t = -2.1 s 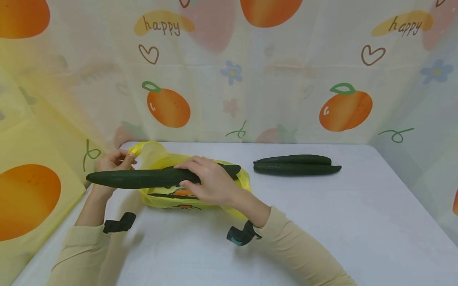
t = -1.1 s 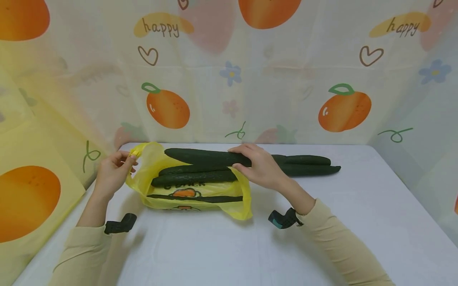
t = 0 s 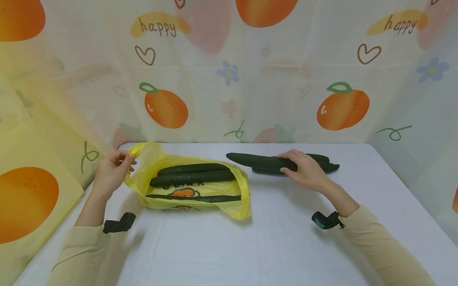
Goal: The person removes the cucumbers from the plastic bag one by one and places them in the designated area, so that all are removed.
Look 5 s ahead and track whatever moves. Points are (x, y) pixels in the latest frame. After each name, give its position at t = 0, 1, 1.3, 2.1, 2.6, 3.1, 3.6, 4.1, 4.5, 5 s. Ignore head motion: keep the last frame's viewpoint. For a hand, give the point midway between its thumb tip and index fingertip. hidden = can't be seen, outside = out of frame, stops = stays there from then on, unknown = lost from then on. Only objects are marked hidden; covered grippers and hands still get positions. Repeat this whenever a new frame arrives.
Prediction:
dark green cucumber: (281, 164) (301, 178) stops
right hand: (274, 164) (296, 177) (298, 177) (298, 178) (296, 175) (287, 168) (279, 163) (264, 153) (244, 151) (220, 155)

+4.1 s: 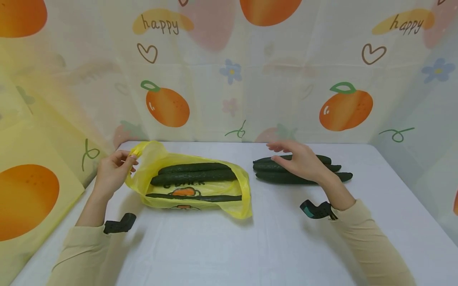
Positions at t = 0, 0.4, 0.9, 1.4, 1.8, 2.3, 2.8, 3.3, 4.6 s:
right hand: (266, 153) (247, 151) (222, 155) (196, 167) (188, 173) (190, 171) (193, 169) (197, 170) (197, 177)

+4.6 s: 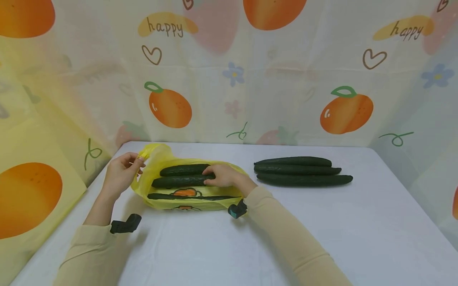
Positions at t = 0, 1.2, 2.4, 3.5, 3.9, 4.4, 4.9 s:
dark green cucumber: (195, 181) (195, 183) (187, 172) (159, 160) (171, 152) (200, 157) (236, 156)
right hand: (199, 178) (200, 180) (199, 173) (186, 161) (196, 154) (216, 157) (245, 158)

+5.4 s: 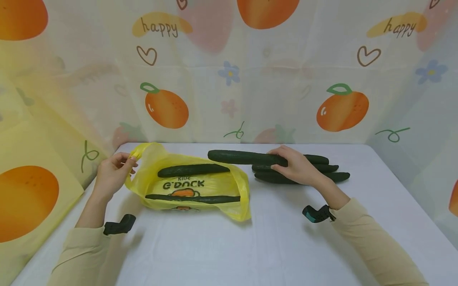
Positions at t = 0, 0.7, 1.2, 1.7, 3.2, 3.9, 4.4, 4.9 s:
dark green cucumber: (260, 160) (291, 168) (303, 179) (306, 186) stops
right hand: (265, 161) (294, 170) (305, 180) (307, 186) (308, 186) (305, 173) (295, 164) (281, 159)

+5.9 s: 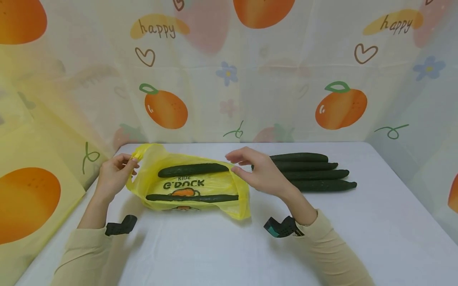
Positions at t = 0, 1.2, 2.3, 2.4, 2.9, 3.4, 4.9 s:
dark green cucumber: (192, 198) (192, 198) (193, 201) (193, 201) (193, 199) (193, 192) (165, 173)
right hand: (225, 165) (187, 187) (187, 201) (187, 201) (187, 197) (187, 191) (171, 175)

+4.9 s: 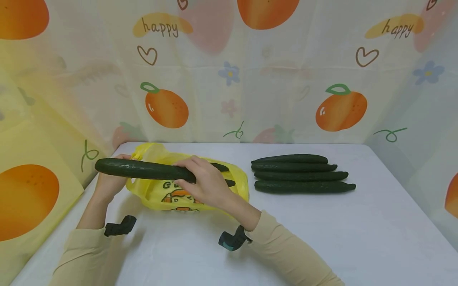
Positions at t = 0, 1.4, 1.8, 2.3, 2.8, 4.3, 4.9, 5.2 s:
dark green cucumber: (166, 172) (223, 164) (251, 162) (282, 163) (300, 182) (308, 196) stops
right hand: (172, 174) (223, 165) (250, 163) (278, 165) (295, 180) (302, 197) stops

